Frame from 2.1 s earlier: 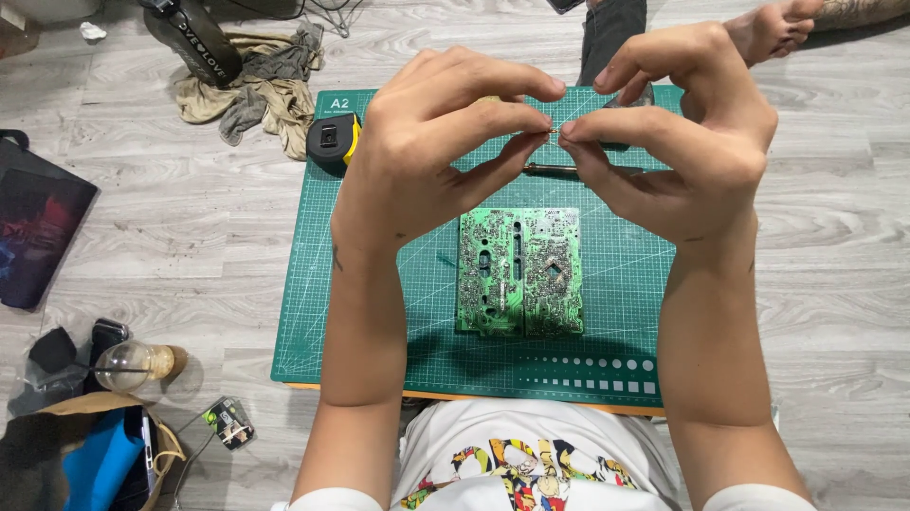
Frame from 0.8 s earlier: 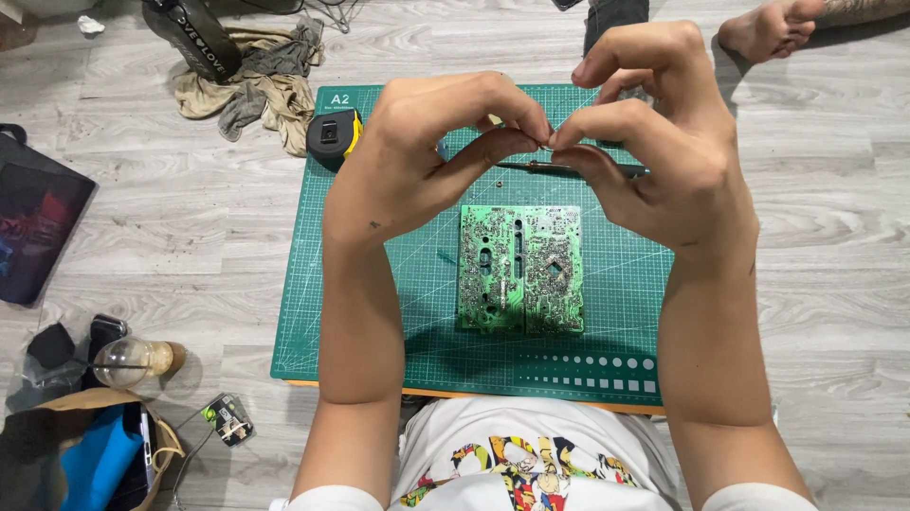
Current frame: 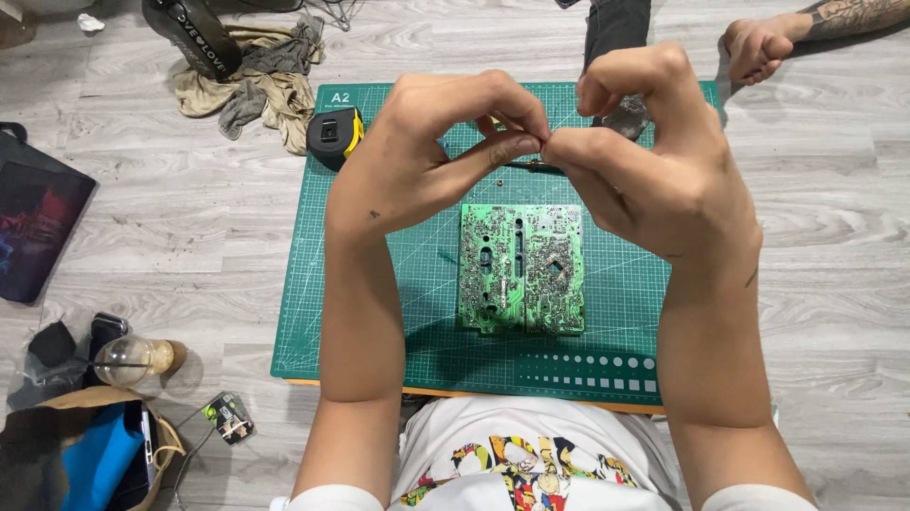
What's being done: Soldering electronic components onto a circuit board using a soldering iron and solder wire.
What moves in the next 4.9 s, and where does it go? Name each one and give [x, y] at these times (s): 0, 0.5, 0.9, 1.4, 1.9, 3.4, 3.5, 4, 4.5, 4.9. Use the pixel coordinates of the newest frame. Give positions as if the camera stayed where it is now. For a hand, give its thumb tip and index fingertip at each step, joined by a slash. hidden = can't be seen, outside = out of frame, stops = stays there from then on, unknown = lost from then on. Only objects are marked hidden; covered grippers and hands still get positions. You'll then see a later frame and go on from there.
teal-handled soldering iron: [547, 168] [547, 168] [547, 168] [547, 168] [547, 168] [547, 168] [547, 168] [547, 168] [547, 168] [596, 163]
tiny wire-lead component: [542, 150] [547, 147] [540, 143] [543, 135] [543, 134] [526, 147] [521, 148] hidden hidden hidden
left hand: [541, 138]/[541, 138] [543, 136]/[543, 136] [534, 134]/[538, 133] [540, 126]/[534, 127] [533, 124]/[537, 126] [529, 141]/[523, 150] [520, 143]/[514, 161] [485, 199]/[476, 217] [474, 222]/[461, 237] [477, 216]/[466, 233]
right hand: [562, 131]/[557, 147] [577, 117]/[556, 141] [553, 128]/[555, 137] [563, 120]/[556, 127] [552, 125]/[555, 129] [553, 145]/[564, 115] [654, 117]/[656, 74] [610, 202]/[607, 178] [630, 199]/[640, 152] [642, 180]/[637, 164]

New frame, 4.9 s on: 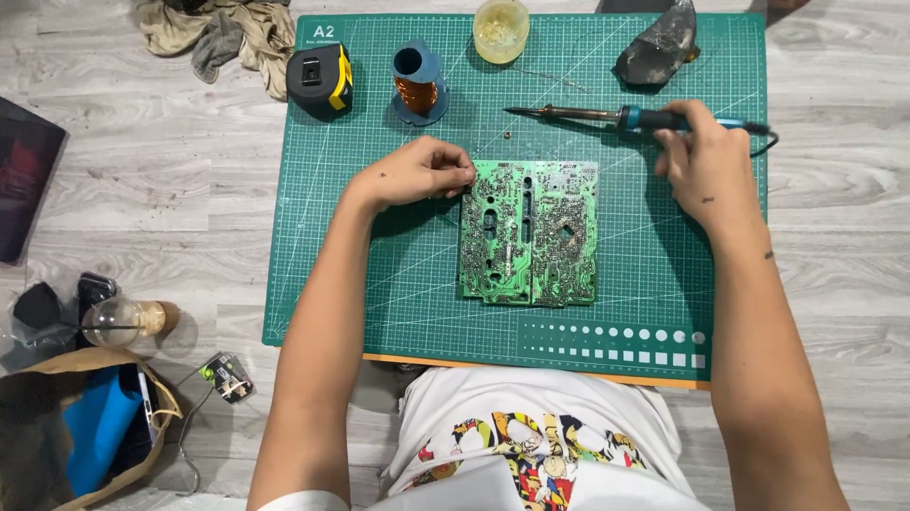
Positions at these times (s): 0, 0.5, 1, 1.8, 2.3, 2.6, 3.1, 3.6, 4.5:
teal-handled soldering iron: [636, 118] [683, 111] [653, 136] [664, 134] [665, 134] [672, 133] [674, 133] [665, 136] [654, 140]
left hand: [477, 175]/[464, 195] [475, 172]/[465, 190] [480, 171]/[474, 190] [483, 170]/[476, 189] [486, 170]/[481, 188] [484, 173]/[483, 186] [485, 171]/[487, 181] [480, 169]/[472, 188] [480, 168]/[472, 189]
right hand: [665, 133]/[662, 114] [731, 79]/[758, 90] [717, 83]/[643, 124] [727, 79]/[655, 125] [727, 80]/[658, 125] [737, 77]/[666, 122] [737, 78]/[670, 123] [722, 82]/[666, 125] [708, 85]/[660, 127]

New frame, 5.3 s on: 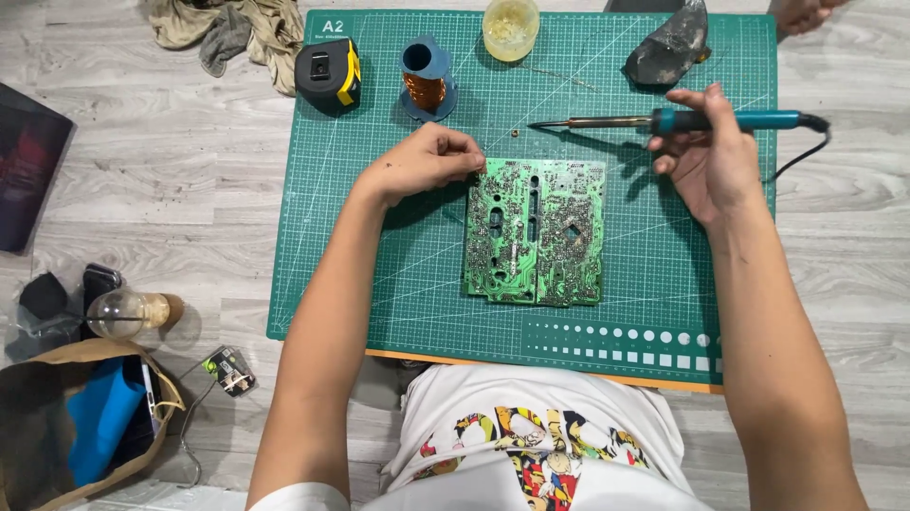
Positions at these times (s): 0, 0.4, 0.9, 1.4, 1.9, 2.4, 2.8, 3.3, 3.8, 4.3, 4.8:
teal-handled soldering iron: [664, 121] [642, 115] stops
tiny wire-lead component: hidden hidden hidden hidden [567, 161] [572, 173] [576, 176] [575, 177] [570, 172] [571, 177] hidden
left hand: [487, 159]/[478, 181] [490, 143]/[488, 160] [501, 149]/[501, 163] [527, 132]/[526, 148] [569, 161]/[568, 175] [573, 165]/[578, 175] [564, 174]/[574, 175] [566, 179]/[576, 176] [561, 172]/[570, 171] [567, 176]/[573, 177] [546, 149]/[552, 147]
right hand: [712, 84]/[668, 97] [697, 107]/[662, 125] [590, 163]/[590, 146] [579, 172]/[578, 128] [568, 179]/[573, 160] [574, 178]/[580, 177] [577, 179]/[585, 182] [579, 176]/[585, 176] [575, 175]/[579, 172] [576, 180]/[580, 179] [587, 167]/[594, 146]

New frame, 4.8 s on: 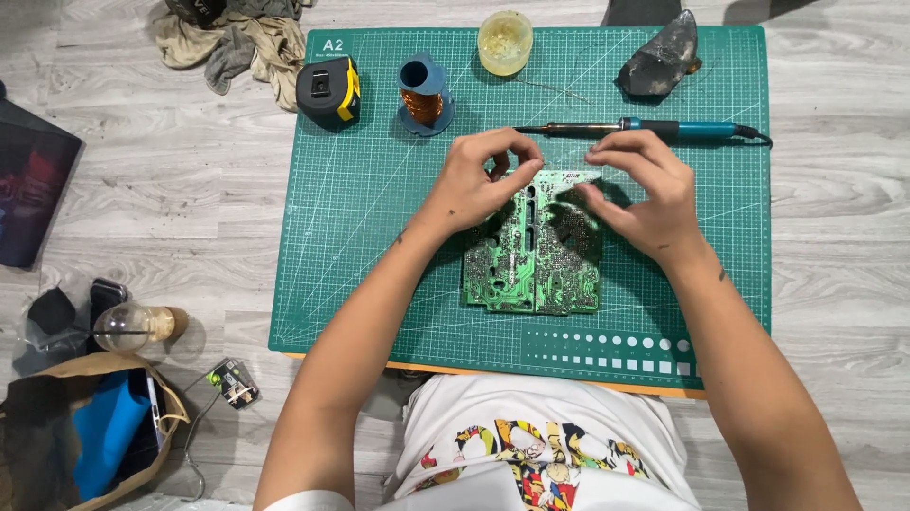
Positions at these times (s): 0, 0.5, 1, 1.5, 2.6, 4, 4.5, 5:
left hand: [539, 162]/[545, 160] [510, 152]/[513, 151] stops
right hand: [579, 178]/[585, 158] [573, 178]/[574, 154] [558, 191]/[559, 163] [559, 186]/[557, 164] [562, 182]/[558, 166] [562, 183]/[559, 165] [563, 183]/[561, 162] [583, 169]/[578, 151]

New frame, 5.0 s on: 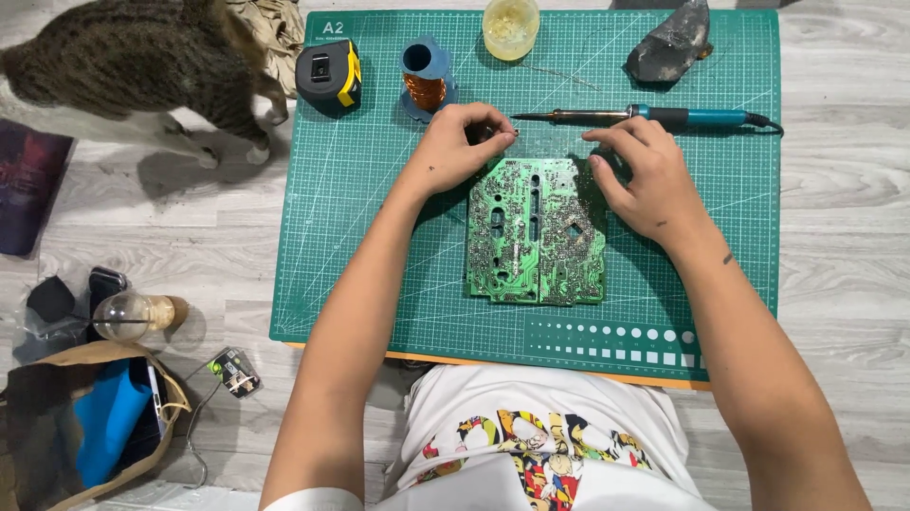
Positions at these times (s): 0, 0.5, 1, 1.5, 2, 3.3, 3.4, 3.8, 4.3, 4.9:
left hand: [509, 138]/[515, 132] [516, 141]/[522, 139] [260, 103]/[261, 102] [196, 201]/[194, 202] [208, 104]/[206, 103] [498, 157]/[498, 158] [506, 161]/[501, 164] [501, 163]/[493, 165] stops
right hand: [591, 157]/[586, 138] [580, 165]/[577, 143] [583, 164]/[580, 146] [582, 159]/[578, 148] [581, 164]/[577, 150] [660, 127]/[659, 105] [658, 132]/[662, 100] [652, 130]/[655, 104] [651, 131]/[655, 106] [647, 137]/[653, 108]

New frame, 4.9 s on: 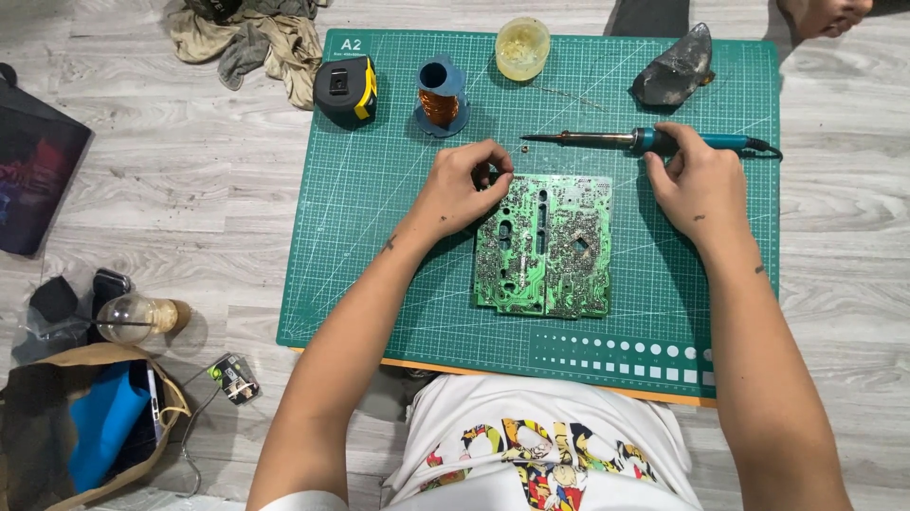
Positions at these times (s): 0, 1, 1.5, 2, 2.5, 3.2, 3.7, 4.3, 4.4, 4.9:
left hand: [506, 177]/[506, 176] [508, 178]/[510, 178] [507, 178]/[509, 178] [509, 181]/[509, 178] [505, 179]/[509, 173] [508, 172]/[516, 167] [503, 166]/[517, 158] [519, 166]/[529, 166] [525, 169]/[535, 170] [540, 184]/[549, 179]
right hand: [651, 157]/[657, 129] [649, 163]/[656, 130] [650, 163]/[657, 131] [651, 157]/[660, 122] [655, 160]/[659, 136] [665, 151]/[662, 133] [657, 155]/[659, 132] [618, 163]/[614, 148] [589, 180]/[586, 163] [573, 190]/[571, 185]

